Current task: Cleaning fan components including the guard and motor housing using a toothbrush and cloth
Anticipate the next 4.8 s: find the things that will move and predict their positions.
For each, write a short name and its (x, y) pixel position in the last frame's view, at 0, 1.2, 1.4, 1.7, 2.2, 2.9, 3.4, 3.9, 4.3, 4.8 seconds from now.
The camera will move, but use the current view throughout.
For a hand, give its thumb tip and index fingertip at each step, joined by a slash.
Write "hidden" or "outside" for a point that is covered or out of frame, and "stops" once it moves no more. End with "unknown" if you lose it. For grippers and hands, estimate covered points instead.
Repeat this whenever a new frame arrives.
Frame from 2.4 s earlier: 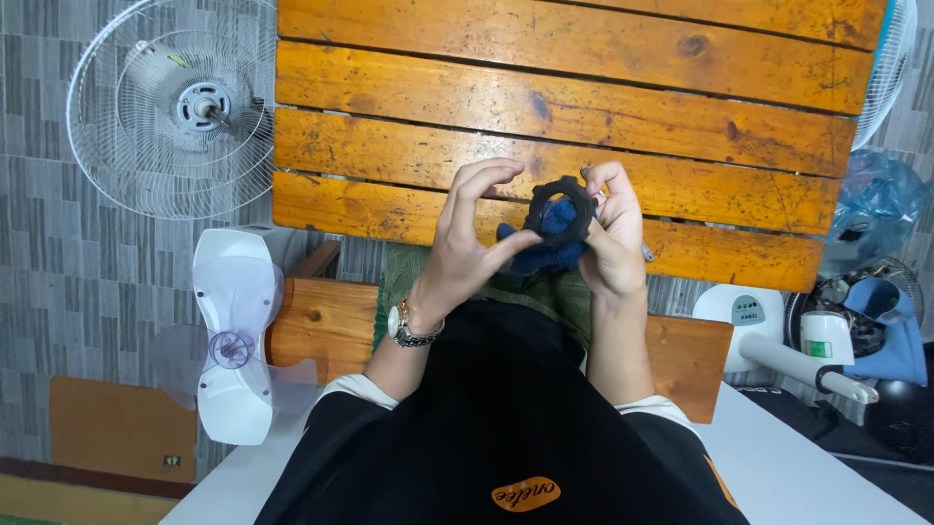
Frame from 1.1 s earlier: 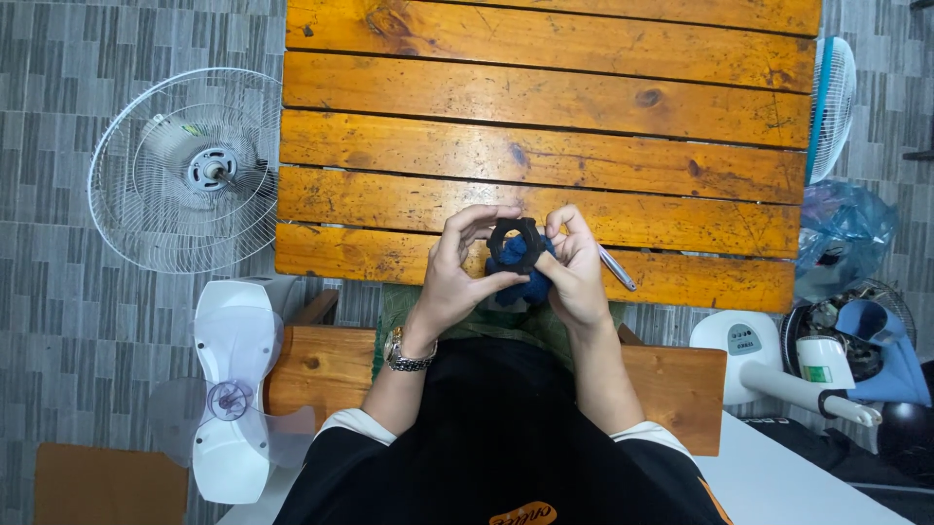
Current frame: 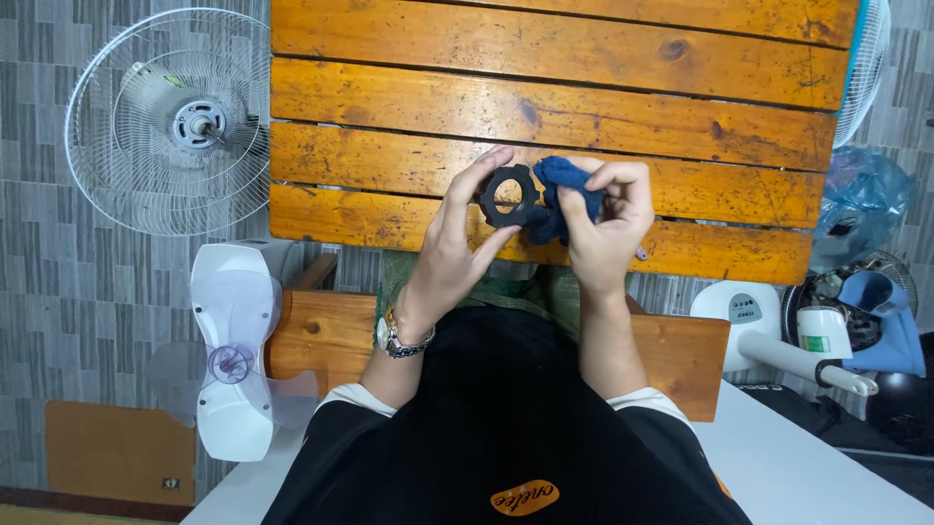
black plastic ring nut: (508, 195) (504, 182) (505, 188) (484, 195) (495, 200) (480, 181) (418, 192) (390, 197) (396, 198) (400, 195)
blue cloth: (563, 197) (538, 217) (535, 222) (547, 219) (542, 207) (523, 225) (543, 222) (555, 219) stops
left hand: (522, 223)/(494, 157) (515, 213)/(502, 154) (505, 213)/(499, 156) (454, 210)/(483, 156) (469, 210)/(494, 165) (494, 195)/(483, 159) (404, 196)/(405, 168) (361, 188)/(403, 166) (366, 188)/(409, 169) (371, 184)/(415, 170)
right hand: (560, 177)/(594, 187) (527, 207)/(549, 223) (528, 219)/(541, 239) (555, 201)/(564, 222) (541, 195)/(554, 209) (526, 209)/(539, 203) (571, 215)/(579, 194) (769, 237)/(746, 217) (716, 255)/(694, 275) (483, 284)/(491, 286)

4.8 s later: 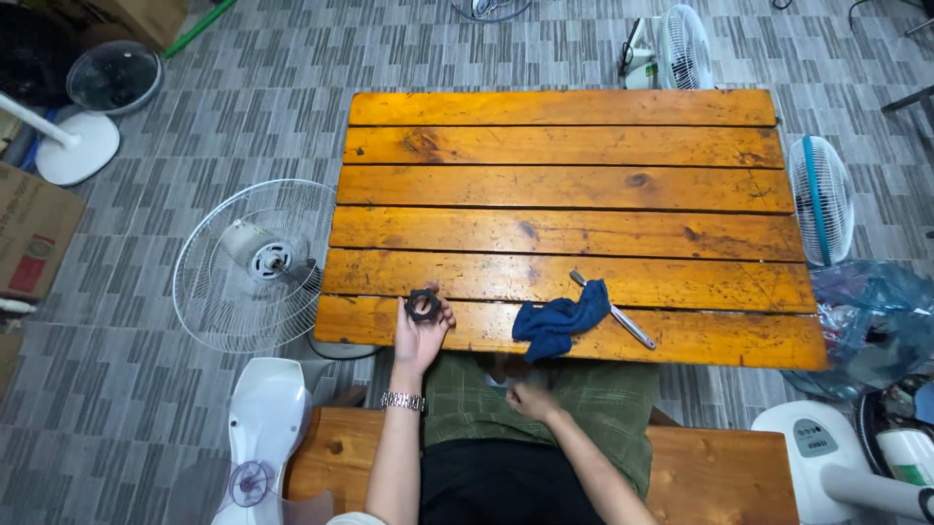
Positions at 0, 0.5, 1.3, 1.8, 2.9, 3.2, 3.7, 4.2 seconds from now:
black plastic ring nut: (423, 305) (428, 302) (430, 303) (429, 303) (431, 303) (432, 311) (284, 417) (229, 496)
left hand: (400, 297)/(436, 285) (404, 295)/(439, 283) (408, 296)/(442, 285) (408, 297)/(442, 286) (409, 296)/(443, 284) (412, 303)/(434, 296) (267, 419)/(283, 412) (242, 481)/(205, 494)
right hand: (504, 399)/(513, 403) (503, 384)/(504, 386) (501, 384)/(507, 389) (501, 385)/(504, 386) (500, 383)/(503, 384) (498, 381)/(509, 385) (509, 392)/(507, 394) (511, 392)/(508, 394)

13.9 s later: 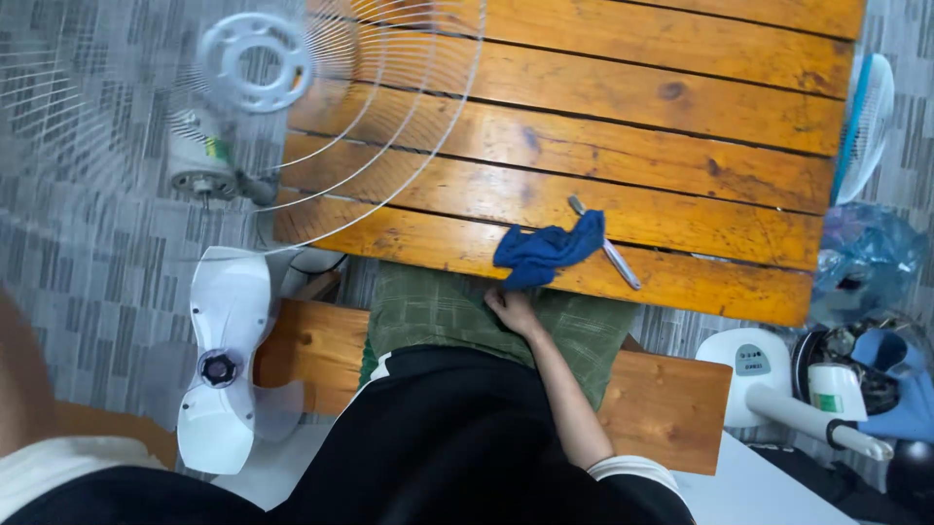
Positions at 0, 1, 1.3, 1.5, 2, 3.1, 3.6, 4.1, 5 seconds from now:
blue cloth: (547, 249) (547, 249) (547, 249) (547, 249) (547, 249) (547, 249) (752, 277) (741, 273) (741, 273)
pink toothbrush: (607, 245) (607, 245) (607, 245) (609, 251) (620, 257) (532, 292) (726, 317) (599, 302) (605, 295)
white wire fan guard: (255, 70) (486, 10) (513, 28) (533, 42) (600, 87) (483, 128) (458, 145) (459, 184) (509, 172)
left hand: outside (375, 9)/(395, 17) unknown
right hand: (484, 296)/(494, 306) (626, 311)/(638, 300) (624, 284)/(645, 273) (615, 279)/(633, 270) (637, 284)/(651, 285) (548, 322)/(534, 324) (713, 354)/(692, 350) (615, 331)/(593, 338) (620, 329)/(599, 335)

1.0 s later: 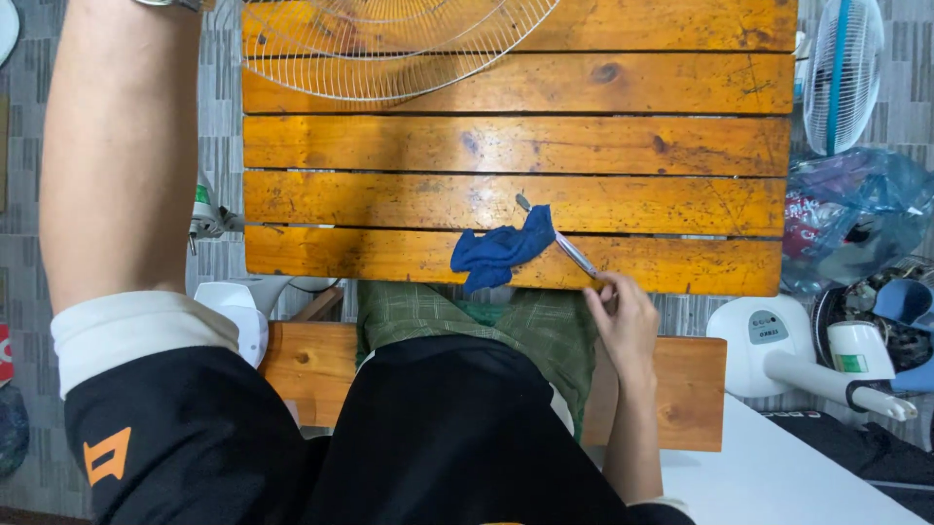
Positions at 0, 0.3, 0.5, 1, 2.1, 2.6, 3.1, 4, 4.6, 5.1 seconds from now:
blue cloth: (502, 248) (502, 248) (502, 248) (502, 248) (502, 248) (711, 243) stops
pink toothbrush: (562, 241) (562, 241) (561, 235) (575, 240) (494, 284) (688, 286) (558, 287) (561, 279) (549, 282) (567, 297)
white wire fan guard: (391, 22) (409, 37) (423, 49) (470, 89) (368, 146) (360, 163) (373, 197) (428, 175) (453, 182) (451, 149)
right hand: (588, 292)/(597, 280) (583, 266)/(600, 253) (574, 261)/(589, 251) (598, 264)/(613, 263) (515, 312)/(503, 314) (683, 325)/(663, 323) (580, 313)/(560, 323) (583, 311)/(565, 318) (574, 310)/(564, 320) (594, 325)/(589, 330)

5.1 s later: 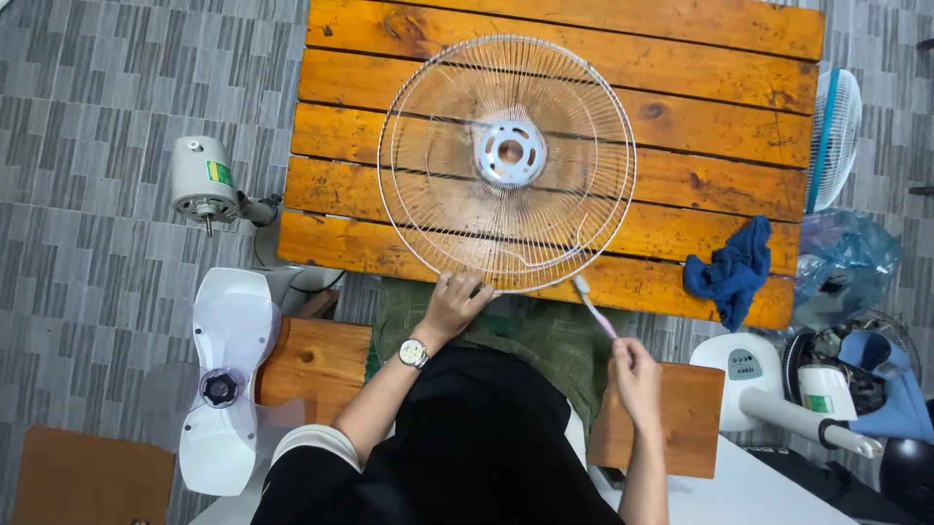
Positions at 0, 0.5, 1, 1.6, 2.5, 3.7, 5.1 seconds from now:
pink toothbrush: (598, 315) (657, 273) (537, 194) (565, 198) (550, 196) (582, 184) (583, 215)
white wire fan guard: (508, 160) (509, 139) stops
left hand: (495, 293)/(492, 287) (491, 275)/(482, 268) (441, 257)/(431, 242) (414, 224)/(410, 217) (425, 226)/(421, 218) (425, 235)/(423, 217) (429, 241)/(422, 216)
right hand: (621, 344)/(613, 349) (673, 309)/(653, 314) (551, 228)/(557, 228) (565, 232)/(574, 239) (556, 230)/(563, 235) (587, 219)/(597, 223) (595, 258)/(594, 232)

